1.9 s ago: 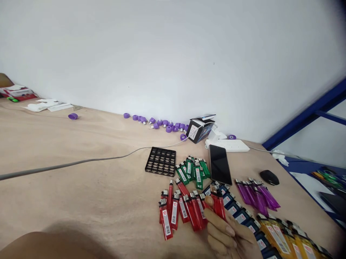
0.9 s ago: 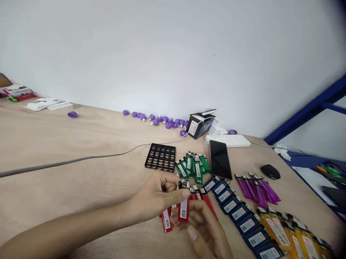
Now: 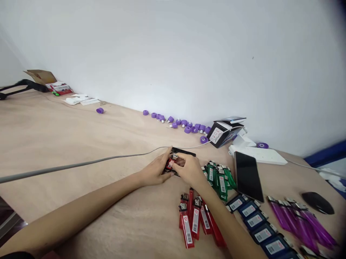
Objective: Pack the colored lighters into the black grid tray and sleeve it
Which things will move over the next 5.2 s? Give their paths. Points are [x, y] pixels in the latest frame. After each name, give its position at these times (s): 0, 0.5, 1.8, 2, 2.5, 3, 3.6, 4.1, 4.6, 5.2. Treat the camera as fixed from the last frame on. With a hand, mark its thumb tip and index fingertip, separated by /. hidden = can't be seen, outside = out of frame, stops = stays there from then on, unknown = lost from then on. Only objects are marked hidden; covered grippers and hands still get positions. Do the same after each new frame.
red lighter: [186, 227] [186, 227] [186, 230] [190, 219] [194, 206] [193, 207] [195, 205] [196, 192] [178, 159] [173, 158]
left hand: [173, 174]/[172, 145] [173, 173]/[172, 144] [172, 202]/[182, 195] [178, 201]/[180, 207] [200, 215]/[191, 239] [199, 218]/[191, 241] [207, 228]/[197, 231] [162, 178]/[159, 185] [168, 168]/[171, 166] [167, 168]/[171, 166]
right hand: [173, 163]/[168, 161] [170, 164]/[165, 161] [181, 227]/[182, 215] [186, 211]/[190, 211] [195, 195]/[189, 199] [197, 199]/[190, 198] [191, 185]/[195, 195] [194, 175]/[200, 184] [183, 153]/[183, 158] [175, 155]/[174, 159]

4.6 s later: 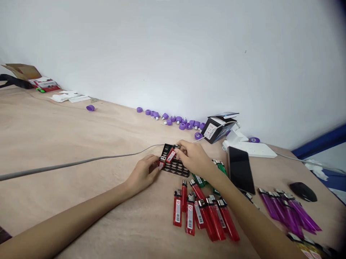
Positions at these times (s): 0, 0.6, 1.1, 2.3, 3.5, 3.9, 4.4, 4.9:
red lighter: [171, 155] [167, 155] [163, 159] stops
red lighter: [177, 209] [177, 209] [177, 209] [177, 209] [193, 245] [191, 229] [194, 224] [187, 227]
left hand: [161, 166]/[165, 163] [160, 165]/[165, 163] [159, 166]/[163, 164] [178, 230]/[187, 180] outside/[204, 223] [189, 255]/[198, 208] outside/[200, 204] [187, 250]/[201, 206]
right hand: [177, 150]/[177, 155] [169, 152]/[168, 156] [169, 160]/[163, 161] [214, 211]/[224, 237] [189, 223]/[195, 242] [193, 228]/[194, 240] [188, 229]/[196, 244] [188, 221]/[191, 234]

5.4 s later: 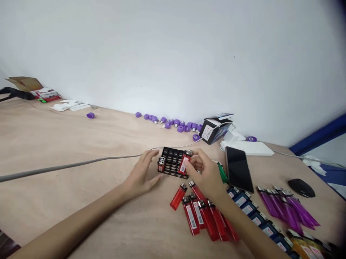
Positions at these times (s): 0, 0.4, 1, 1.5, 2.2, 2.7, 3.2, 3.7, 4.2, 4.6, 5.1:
red lighter: [185, 163] [167, 155] [164, 154] [163, 158] stops
red lighter: [178, 196] [178, 196] [178, 196] [178, 196] [178, 196] [178, 194] [185, 228] [187, 231] stops
left hand: [161, 172]/[161, 151] [158, 170]/[164, 164] [159, 170]/[164, 161] [159, 170]/[164, 165] [157, 176]/[158, 163] [174, 202]/[175, 198] [185, 232]/[175, 246] [184, 218]/[176, 251] stops
right hand: [184, 161]/[188, 162] [167, 156]/[169, 154] [165, 156]/[163, 154] [168, 160]/[162, 159] [188, 181]/[181, 180] [202, 217]/[197, 217] [190, 222]/[190, 206] [197, 212]/[193, 231] [192, 223]/[189, 224] [196, 222]/[187, 223] [197, 223]/[186, 222]

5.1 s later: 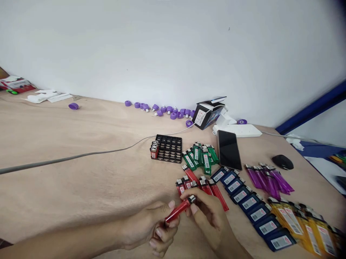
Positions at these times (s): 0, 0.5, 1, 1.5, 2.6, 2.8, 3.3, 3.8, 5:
red lighter: [180, 209] [179, 209] [178, 197] [174, 140] [158, 142] stops
red lighter: [181, 189] [181, 189] [181, 189] [181, 189] [181, 189] [181, 189] [181, 189] [184, 202] [183, 207]
left hand: [176, 200]/[169, 227] [176, 200]/[169, 226] [177, 202]/[175, 211] [152, 156]/[149, 140] [155, 156]/[158, 140] [154, 158]/[154, 139] [182, 219]/[181, 175] [185, 215]/[188, 177] [191, 220]/[186, 222]
right hand: [189, 202]/[179, 202] [189, 202]/[179, 199] [177, 193]/[180, 201] [172, 134]/[176, 140] [161, 142]/[158, 148] [171, 143]/[164, 144] [203, 180]/[204, 191] [191, 184]/[192, 192] [183, 200]/[183, 204]

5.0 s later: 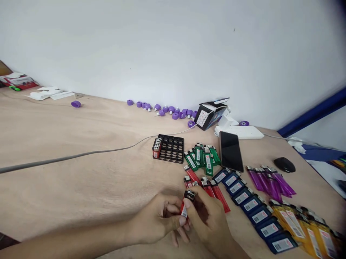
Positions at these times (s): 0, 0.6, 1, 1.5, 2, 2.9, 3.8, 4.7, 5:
red lighter: [186, 207] [191, 213] [189, 159] [163, 137] [160, 137] stops
red lighter: [190, 184] [190, 184] [190, 184] [190, 184] [190, 184] [190, 184] [187, 186] [180, 196] [180, 195]
left hand: [194, 220]/[188, 222] [192, 218]/[187, 232] [156, 155]/[150, 142] [158, 157]/[159, 138] [158, 156]/[159, 140] [158, 157]/[160, 143] [172, 184]/[174, 183] [187, 206]/[181, 216] [193, 220]/[190, 222]
right hand: [185, 200]/[185, 204] [196, 206]/[191, 205] [193, 148]/[191, 153] [163, 132]/[163, 137] [162, 136]/[157, 137] [166, 140]/[160, 142] [186, 183]/[189, 181] [175, 189]/[180, 197] [172, 201]/[178, 196]

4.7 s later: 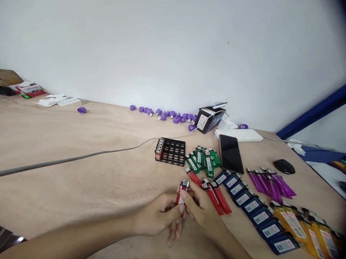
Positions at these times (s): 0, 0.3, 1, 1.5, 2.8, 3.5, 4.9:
red lighter: [183, 196] [182, 195] [185, 191] [196, 176] [164, 137] stops
left hand: [190, 205]/[184, 216] [195, 218]/[193, 221] [184, 194]/[184, 210] [161, 163]/[156, 151] [160, 160]/[161, 139] [160, 161]/[163, 140] [179, 192]/[178, 192]
right hand: [177, 190]/[182, 198] [175, 202]/[181, 197] [184, 189]/[185, 194] [200, 171]/[197, 173] [164, 139]/[164, 143] [167, 143]/[164, 147] [201, 189]/[211, 201]

